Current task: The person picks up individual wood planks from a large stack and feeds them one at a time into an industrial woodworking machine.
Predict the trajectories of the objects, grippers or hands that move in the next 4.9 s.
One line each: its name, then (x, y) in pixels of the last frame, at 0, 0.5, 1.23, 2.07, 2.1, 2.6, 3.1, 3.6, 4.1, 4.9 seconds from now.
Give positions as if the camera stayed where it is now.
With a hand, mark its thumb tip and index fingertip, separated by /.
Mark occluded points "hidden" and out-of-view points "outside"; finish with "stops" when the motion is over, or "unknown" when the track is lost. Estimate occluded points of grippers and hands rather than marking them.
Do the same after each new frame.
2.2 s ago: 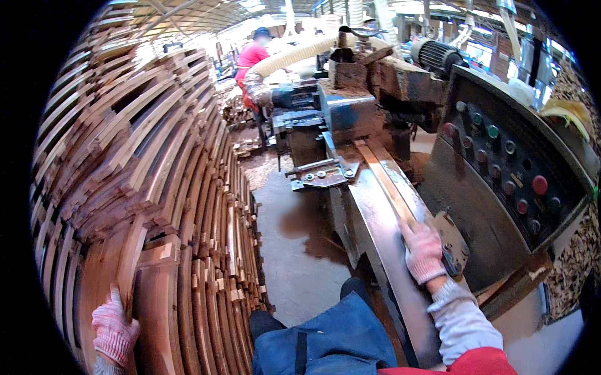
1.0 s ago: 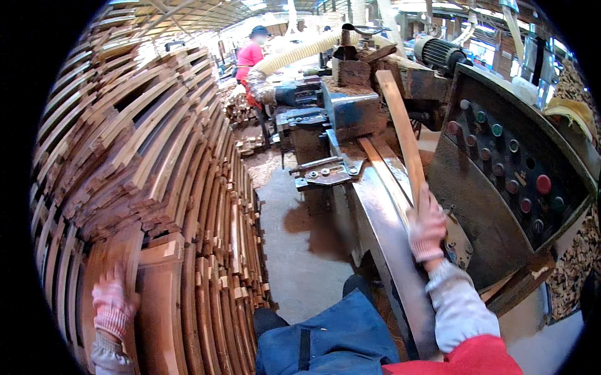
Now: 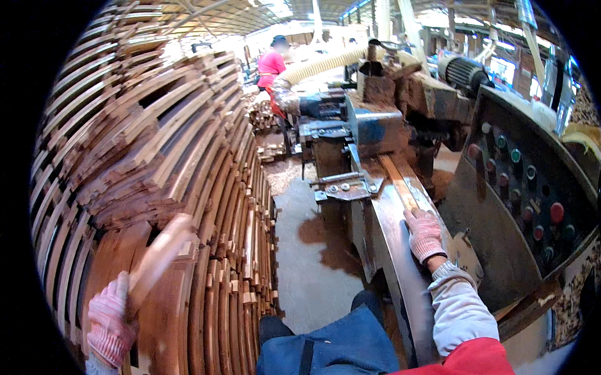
curved wood plank: (148, 270) (305, 218) (412, 142) (402, 183) (402, 182) (391, 176) hidden hidden hidden hidden
curved wood plank: hidden hidden (130, 260) (156, 268) (162, 269) (352, 239) (426, 162) (408, 212) (401, 188) (383, 168)
curved wood plank: hidden hidden hidden hidden hidden hidden hidden (123, 269) (130, 274) (429, 259)
left hand: (129, 317)/(121, 278) (334, 259)/(354, 245) (141, 303)/(122, 270) (129, 298)/(122, 271) (134, 294)/(129, 267) (341, 242)/(371, 226) (134, 267)/(128, 231) (120, 304)/(106, 277) (113, 318)/(101, 280) (249, 220)/(268, 193)
right hand: (413, 222)/(407, 212) (374, 321)/(385, 275) (413, 205)/(429, 183) (415, 223)/(410, 214) (414, 219)/(409, 210) (394, 329)/(415, 281) (421, 250)/(442, 224) (425, 286)/(437, 260) (419, 231)/(414, 218) (433, 328)/(452, 296)

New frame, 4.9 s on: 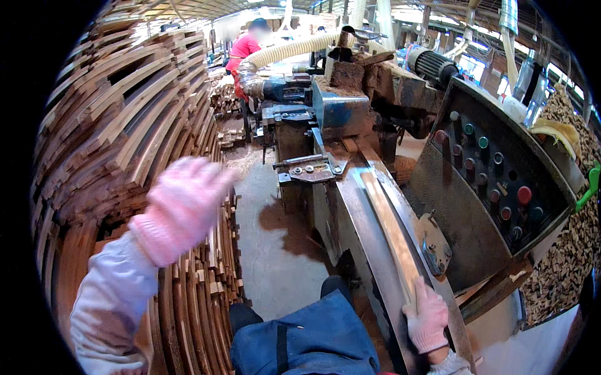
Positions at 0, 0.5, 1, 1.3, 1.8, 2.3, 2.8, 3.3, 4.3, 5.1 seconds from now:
curved wood plank: (394, 239) (373, 130) (385, 217) (361, 175) (347, 164) hidden hidden hidden hidden hidden
curved wood plank: hidden (78, 263) (78, 263) (92, 277) (273, 194) (394, 173) (363, 181) (364, 175) hidden hidden
curved wood plank: hidden hidden hidden hidden hidden hidden hidden (84, 276) (396, 194) (385, 231)
left hand: (211, 203)/(231, 173) (90, 299)/(70, 265) (82, 303)/(69, 276) (80, 315)/(69, 278) (297, 232)/(317, 207) (96, 251)/(88, 217) (85, 299)/(68, 279) (77, 306)/(67, 287) (96, 246)/(92, 214) (73, 302)/(60, 285)
right hand: (405, 308)/(420, 275) (377, 195)/(393, 170) (404, 282)/(402, 261) (383, 214)/(376, 200) (346, 298)/(354, 245) (394, 255)/(413, 227) (384, 252)/(394, 226) (384, 225)/(379, 212) (405, 274)/(421, 246) (408, 305)/(413, 280)

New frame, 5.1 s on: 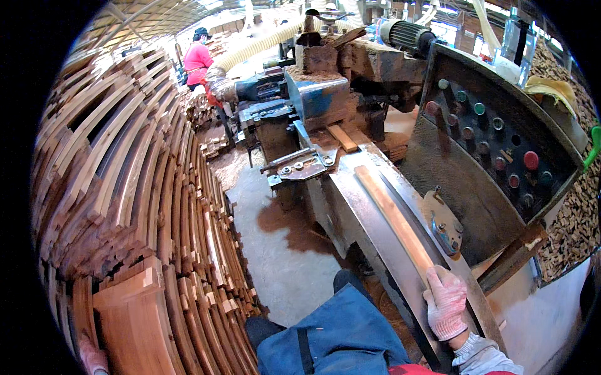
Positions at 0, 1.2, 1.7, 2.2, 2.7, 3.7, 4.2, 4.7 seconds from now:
curved wood plank: (396, 220) (339, 137) hidden hidden hidden hidden hidden hidden
curved wood plank: (85, 314) (403, 221) (356, 107) (386, 192) (356, 159) hidden hidden hidden
curved wood plank: hidden hidden (89, 318) (84, 322) (155, 310) (364, 104) (397, 210) (365, 150)
left hand: (96, 346)/(80, 333) (131, 262)/(127, 229) (110, 353)/(87, 337) (93, 355)/(81, 346) (164, 309)/(165, 274) unknown
right hand: (429, 291)/(431, 265) (428, 291)/(441, 259) (376, 183)/(389, 155) (419, 253)/(416, 238) (315, 254)/(303, 209) (383, 179)/(399, 155) (431, 278)/(429, 257) (360, 194)/(355, 179)

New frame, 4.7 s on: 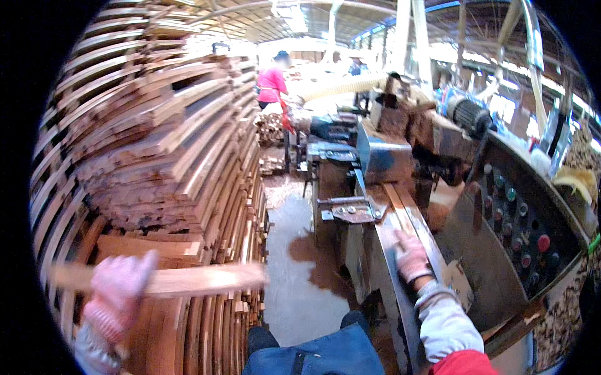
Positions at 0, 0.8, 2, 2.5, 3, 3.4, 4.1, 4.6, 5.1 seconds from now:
curved wood plank: (160, 281) (418, 252) (399, 223) (382, 221) hidden hidden hidden hidden hidden
curved wood plank: hidden hidden (86, 270) (236, 269) (416, 253) (393, 172) (401, 229) (386, 218) hidden
curved wood plank: (150, 247) (150, 247) (150, 247) (150, 247) (150, 247) (154, 244) (168, 274) (297, 255) (436, 243)
left hand: (132, 287)/(136, 265) (130, 252)/(131, 229) (74, 301)/(68, 288) (278, 276)/(287, 262) (147, 256)/(147, 249) (130, 252)/(136, 228) (136, 291)/(139, 265) (321, 279)/(326, 272) (165, 265)/(180, 248)
right hand: (386, 248)/(385, 234) (432, 314)/(446, 288) (416, 273)/(414, 259) (346, 328)/(345, 279) (435, 324)/(445, 299) (406, 234)/(417, 215) (419, 280)/(416, 266) (378, 336)/(378, 293) (435, 318)/(450, 292)

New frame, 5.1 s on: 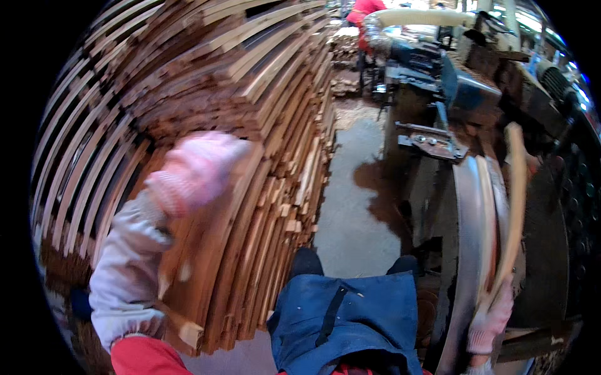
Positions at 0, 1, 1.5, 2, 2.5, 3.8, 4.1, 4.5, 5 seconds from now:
curved wood plank: (516, 211) (484, 201) (487, 169) hidden hidden hidden hidden hidden hidden
curved wood plank: (174, 321) (179, 271) (297, 225) (485, 252) (507, 127) (486, 152) (486, 152) hidden hidden
curved wood plank: hidden hidden hidden (240, 174) (233, 198) (442, 192) (488, 256) (509, 131) (489, 217)
left hand: (213, 172)/(235, 152) (141, 274)/(140, 260) (306, 237)/(301, 224) (386, 214)/(416, 186) (229, 245)/(220, 191) (453, 247)/(467, 241) (409, 230)/(437, 213) (209, 241)/(198, 193) (205, 241)/(196, 199)
right hand: (486, 294)/(510, 272) (488, 271)/(489, 251) (444, 227)/(445, 196) (460, 335)/(484, 312) (493, 185)/(509, 167) (454, 305)/(477, 261) (461, 341)/(488, 316) (486, 215)/(508, 195) (471, 290)/(488, 267)

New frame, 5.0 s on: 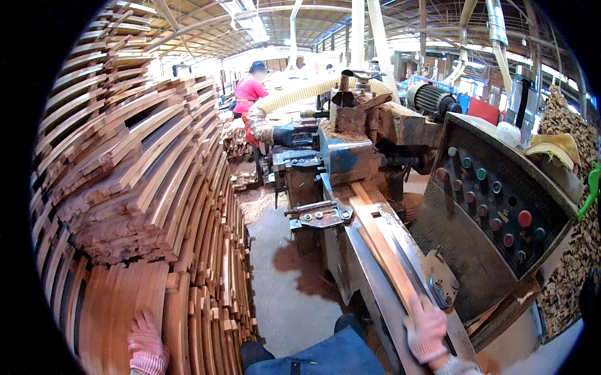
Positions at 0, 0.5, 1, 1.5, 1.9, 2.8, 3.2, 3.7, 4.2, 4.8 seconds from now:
curved wood plank: (387, 258) (369, 213) (354, 206) hidden hidden hidden hidden hidden hidden hidden
curved wood plank: (152, 305) (173, 327) (326, 259) (401, 194) (376, 201) (371, 229) (371, 229) hidden hidden hidden
curved wood plank: hidden hidden hidden (142, 303) (146, 311) (207, 306) (396, 292) (378, 184) (389, 275) (373, 207)
curved wood plank: hidden hidden hidden hidden hidden hidden (140, 303) (135, 311) (137, 303) (174, 314)
left hand: (160, 347)/(142, 310) (170, 352)/(168, 322) (326, 287)/(346, 273) (162, 328)/(147, 288) (153, 341)/(130, 302) (259, 326)/(271, 310) (303, 289)/(323, 266) (139, 338)/(120, 303) (138, 336)/(117, 300) (161, 340)/(160, 305)
right hand: (409, 318)/(414, 293) (390, 250)/(385, 238) (379, 345)/(389, 304) (408, 268)/(420, 243) (391, 258)/(398, 236) (356, 283)/(348, 257) (418, 359)/(435, 325) (393, 242)/(405, 218) (417, 334)/(420, 309) (380, 242)/(375, 230)

